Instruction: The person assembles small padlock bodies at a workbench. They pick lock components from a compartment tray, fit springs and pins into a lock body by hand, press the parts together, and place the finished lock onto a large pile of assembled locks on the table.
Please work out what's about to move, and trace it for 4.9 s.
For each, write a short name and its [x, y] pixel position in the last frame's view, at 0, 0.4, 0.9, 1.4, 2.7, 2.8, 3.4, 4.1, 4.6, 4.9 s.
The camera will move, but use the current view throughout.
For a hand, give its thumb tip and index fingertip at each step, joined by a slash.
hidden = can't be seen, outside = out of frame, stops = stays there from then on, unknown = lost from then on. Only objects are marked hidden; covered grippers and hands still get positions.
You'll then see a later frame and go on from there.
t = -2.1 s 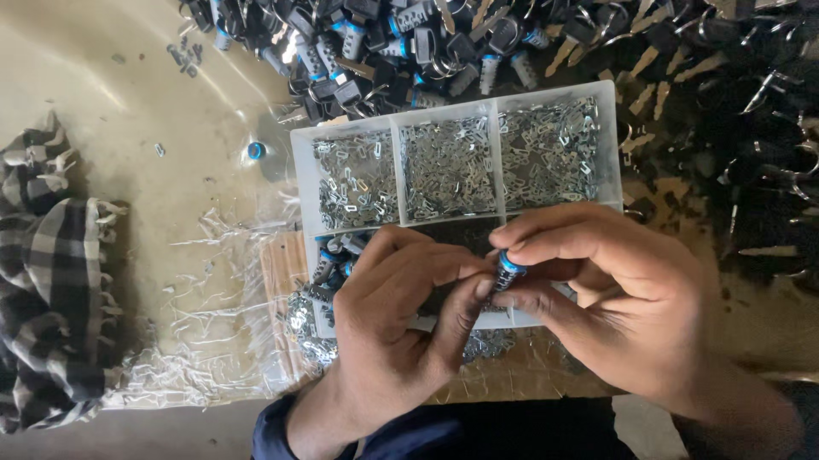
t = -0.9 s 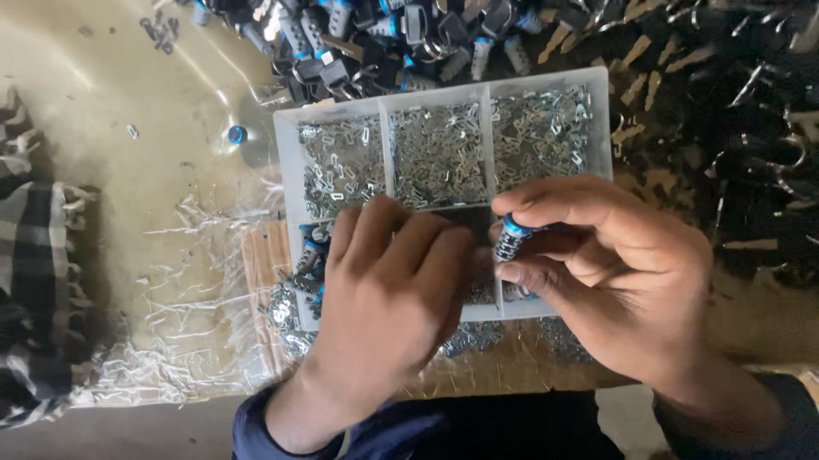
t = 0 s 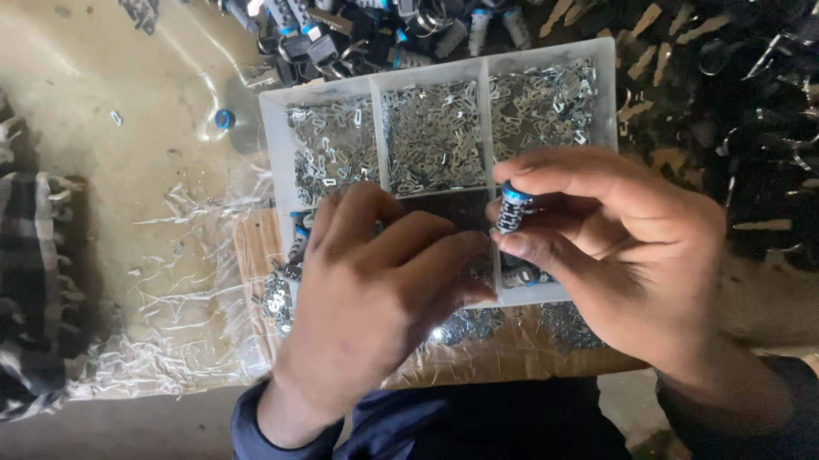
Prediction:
grey lock cylinder with blue cap: [512, 208] [510, 208] [505, 223] [509, 225] [536, 227] [537, 234] [556, 177] [557, 220] [543, 258] [536, 224]
left hand: [485, 276]/[474, 241] [476, 245]/[469, 228] [475, 250]/[467, 222] [483, 248]/[465, 230] [508, 246]/[491, 228] [523, 243]/[508, 220] [495, 230]/[491, 222] [524, 247]/[513, 226] [539, 235]/[540, 214] [471, 234]/[467, 220]
right hand: [518, 238]/[525, 185] [523, 237]/[526, 184] [514, 242]/[520, 200] [519, 246]/[519, 206] [539, 254]/[548, 215] [542, 258]/[550, 225] [565, 205]/[557, 152] [564, 242]/[566, 198] [543, 274]/[554, 245] [538, 250]/[540, 206]

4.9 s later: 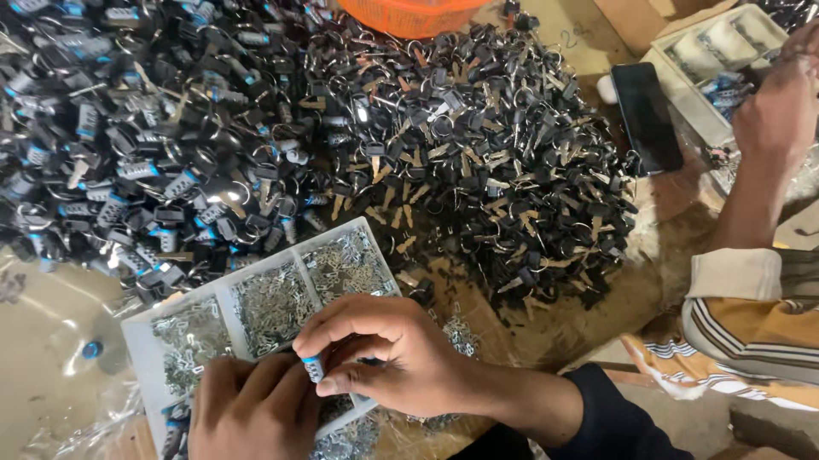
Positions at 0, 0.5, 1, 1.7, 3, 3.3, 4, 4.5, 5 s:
grey lock cylinder with blue cap: [314, 368] [304, 371] [302, 370] [317, 351] [324, 346] [325, 349] [332, 338] [333, 332] [340, 335]
left hand: [307, 388]/[297, 377] [300, 386]/[286, 370] [292, 377]/[278, 362] [319, 372]/[309, 355] [325, 368]/[312, 348] [327, 369]/[317, 349] [321, 359]/[310, 342] stops
right hand: [326, 388]/[308, 354] [317, 388]/[302, 357] [314, 391]/[300, 358] [326, 370]/[310, 335] [333, 369]/[317, 332] [332, 368]/[317, 334] [340, 359]/[327, 322] [344, 353]/[326, 313] [349, 353]/[336, 318]

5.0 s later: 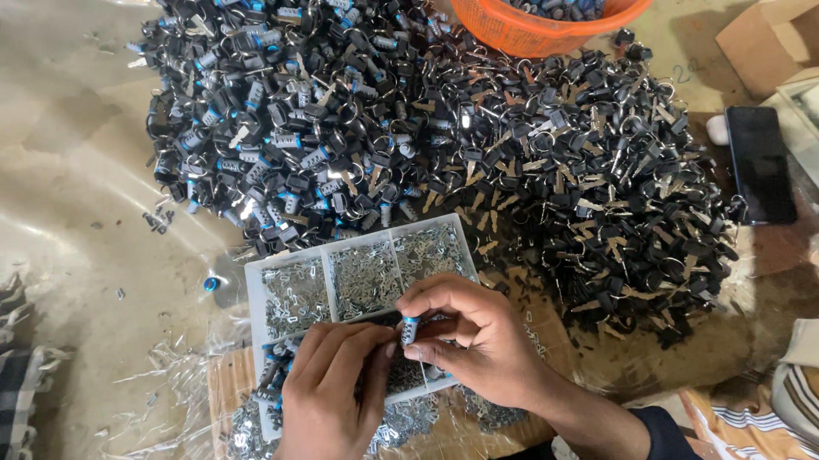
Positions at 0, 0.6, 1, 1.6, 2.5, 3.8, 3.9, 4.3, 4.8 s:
grey lock cylinder with blue cap: [409, 330] [415, 338] [417, 343] [419, 367] outside [559, 436] [541, 437] [507, 432] outside
black-headed keys on a ring: hidden hidden hidden hidden hidden hidden hidden [198, 457] outside
left hand: [386, 347]/[382, 333] [401, 356]/[392, 342] [400, 360]/[393, 348] [393, 388]/[386, 377] [417, 396]/[420, 360] [639, 256]/[662, 217] [612, 255]/[629, 225] [238, 453]/[219, 410] outside
right hand: [414, 349]/[409, 312] [413, 359]/[418, 327] [417, 360]/[422, 329] [416, 382]/[429, 363] outside/[588, 453] [570, 430]/[549, 419] [571, 433]/[550, 421] [525, 448]/[515, 410] outside/[627, 450]

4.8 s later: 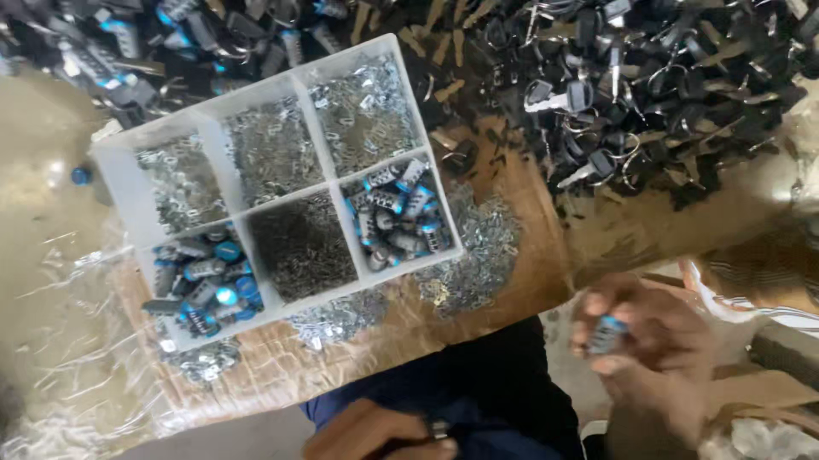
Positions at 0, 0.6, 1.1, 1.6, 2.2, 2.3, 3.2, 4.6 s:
grey lock cylinder with blue cap: [605, 335] [583, 272] [493, 411] [464, 428] [449, 394] [440, 397] [399, 451] [393, 434]
black-headed keys on a ring: [438, 432] [521, 289] stops
small flat metal wafer: hidden hidden hidden hidden [360, 387] [354, 421] hidden hidden
left hand: [452, 445]/[459, 430] [446, 368]/[441, 350] [367, 406]/[377, 379] [387, 382]/[379, 348] [365, 399]/[367, 382] [360, 408]/[342, 414] outside/[348, 459] [298, 413]/[286, 387]
right hand: [601, 367]/[625, 318] [569, 300]/[598, 257] [505, 434]/[499, 384] [475, 437]/[467, 409] [451, 421]/[452, 371] [444, 423]/[440, 373] [408, 455]/[387, 432] [400, 444]/[382, 397]

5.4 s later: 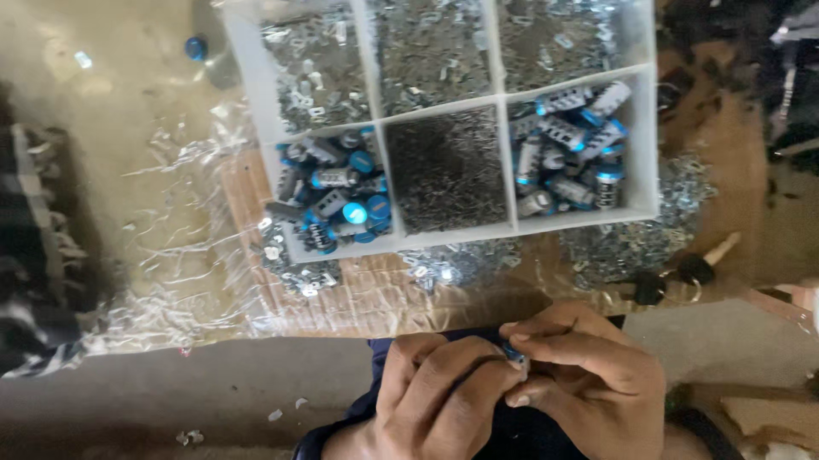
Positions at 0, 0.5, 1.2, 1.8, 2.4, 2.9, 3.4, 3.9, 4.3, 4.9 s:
grey lock cylinder with blue cap: [517, 360] [477, 377] [530, 390] [515, 368] [521, 419] [595, 384] [534, 368] [521, 376] [499, 376] [488, 383]
left hand: [490, 370]/[495, 369] [409, 330]/[366, 290] [389, 349]/[397, 330] [404, 356]/[414, 343] [520, 406]/[529, 392] [524, 328]/[534, 316] [521, 388]/[522, 381] [396, 326]/[370, 292] [385, 327]/[344, 289] [384, 332]/[333, 291]
right hand: [520, 386]/[519, 344] [484, 396]/[478, 350] [536, 412]/[535, 367] [521, 395]/[520, 338] [535, 420]/[523, 385] [591, 406]/[600, 356] [537, 390]/[541, 348] [518, 401]/[517, 345] [499, 402]/[495, 352] [485, 404]/[484, 355]

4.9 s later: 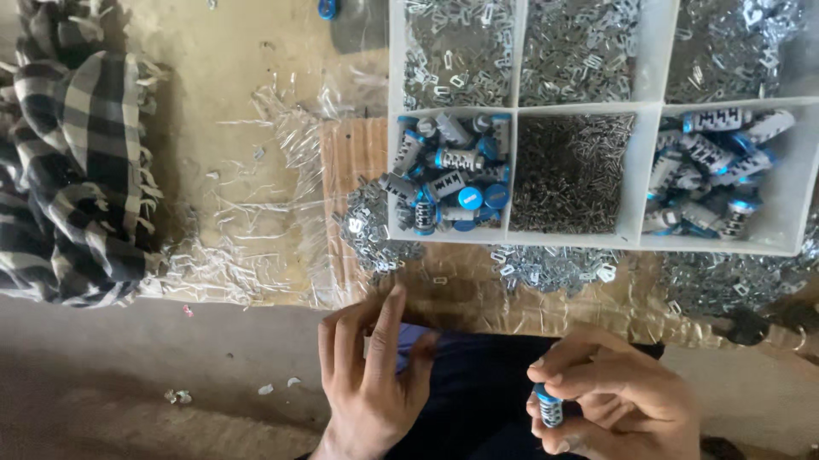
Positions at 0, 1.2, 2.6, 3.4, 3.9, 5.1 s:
grey lock cylinder with blue cap: [549, 405] [516, 395] [582, 301] [661, 307] hidden hidden
black-headed keys on a ring: [772, 331] [772, 331] [772, 331] [579, 336] hidden hidden
left hand: [437, 332]/[400, 283] [473, 379]/[471, 346] [593, 356]/[613, 349] [608, 364]/[614, 332] [520, 315]/[517, 313] [541, 163]/[541, 167]
right hand: [540, 425]/[550, 376] [524, 434]/[521, 386] [582, 323]/[587, 281] [680, 314]/[684, 282] [561, 297]/[558, 267] [742, 151]/[740, 89]

